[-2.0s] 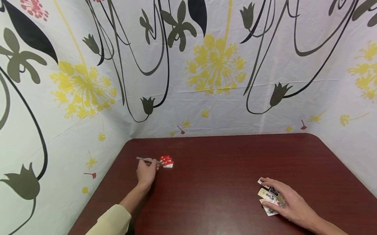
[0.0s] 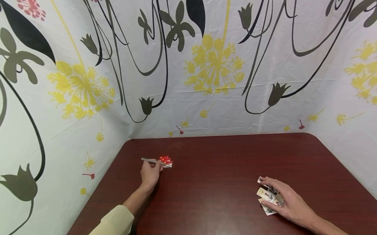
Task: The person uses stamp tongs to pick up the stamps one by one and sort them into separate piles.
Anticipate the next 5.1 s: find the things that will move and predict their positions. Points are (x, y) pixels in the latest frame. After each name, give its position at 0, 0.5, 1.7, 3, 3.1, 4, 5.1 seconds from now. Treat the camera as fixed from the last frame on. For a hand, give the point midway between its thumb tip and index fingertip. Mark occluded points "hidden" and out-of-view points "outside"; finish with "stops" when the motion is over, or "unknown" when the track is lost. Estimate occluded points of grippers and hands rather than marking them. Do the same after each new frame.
metal stamp tongs: (155, 161) (156, 160) (221, 166) (242, 169) (242, 169) (240, 167) (235, 165)
left hand: (161, 162) (164, 160) (228, 166) (248, 169) (248, 169) (246, 167) (242, 166)

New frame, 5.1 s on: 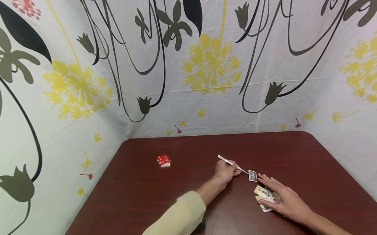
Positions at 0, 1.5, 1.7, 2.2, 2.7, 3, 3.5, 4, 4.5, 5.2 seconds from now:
metal stamp tongs: (233, 164) (210, 148) (210, 148) (210, 147) (220, 146) (239, 158) (249, 166) stops
gray stamp with white border: (253, 176) (226, 155) stops
left hand: (240, 164) (216, 148) (216, 148) (215, 146) (225, 146) (245, 158) (257, 167) stops
right hand: (261, 190) (261, 190) (261, 190) (261, 189) (263, 185) stops

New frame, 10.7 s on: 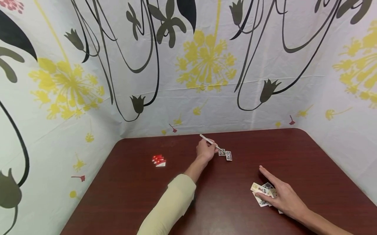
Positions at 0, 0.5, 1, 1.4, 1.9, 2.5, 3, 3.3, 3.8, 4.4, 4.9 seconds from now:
metal stamp tongs: (213, 144) (210, 143) (210, 142) (210, 142) (209, 142) (222, 147) (241, 166) (243, 170) (244, 173) stops
left hand: (219, 144) (216, 142) (215, 141) (215, 141) (214, 140) (228, 147) (246, 165) (249, 170) (251, 174) stops
right hand: (260, 181) (261, 181) (260, 180) (260, 180) (260, 180) (260, 180) (260, 181) (262, 180) (263, 188) (263, 188) unknown

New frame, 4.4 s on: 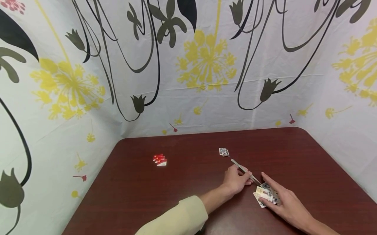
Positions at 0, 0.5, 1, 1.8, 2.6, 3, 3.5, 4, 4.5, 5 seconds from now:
metal stamp tongs: (247, 173) (247, 172) (246, 171) (235, 170) (234, 166) (235, 168) (239, 171) (238, 169) (235, 169) (221, 156)
gray stamp with white border: (266, 186) (265, 185) (264, 184) (254, 180) (251, 180) (253, 182) (255, 184) (254, 183) (253, 183) (239, 167)
left hand: (254, 173) (254, 172) (252, 171) (242, 170) (240, 166) (242, 169) (247, 173) (246, 171) (242, 170) (229, 157)

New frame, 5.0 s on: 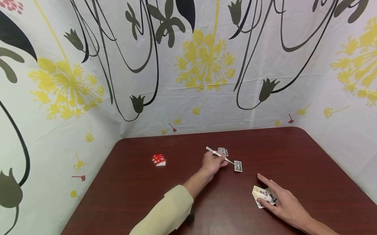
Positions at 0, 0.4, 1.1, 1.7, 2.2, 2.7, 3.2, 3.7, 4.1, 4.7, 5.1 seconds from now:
metal stamp tongs: (220, 155) (211, 148) (210, 145) (211, 145) (207, 144) (218, 160) (226, 172) (226, 173) (230, 175) (230, 174) (227, 166)
gray stamp with white border: (238, 166) (228, 156) stops
cream and yellow illustrated stamp: (261, 192) (261, 192) (261, 192) (261, 192) (261, 192) (261, 192) (259, 192) (254, 191) (253, 190) (251, 188) (247, 181)
left hand: (228, 157) (218, 148) (217, 145) (217, 145) (214, 144) (224, 159) (231, 170) (232, 172) (236, 174) (236, 173) (232, 165)

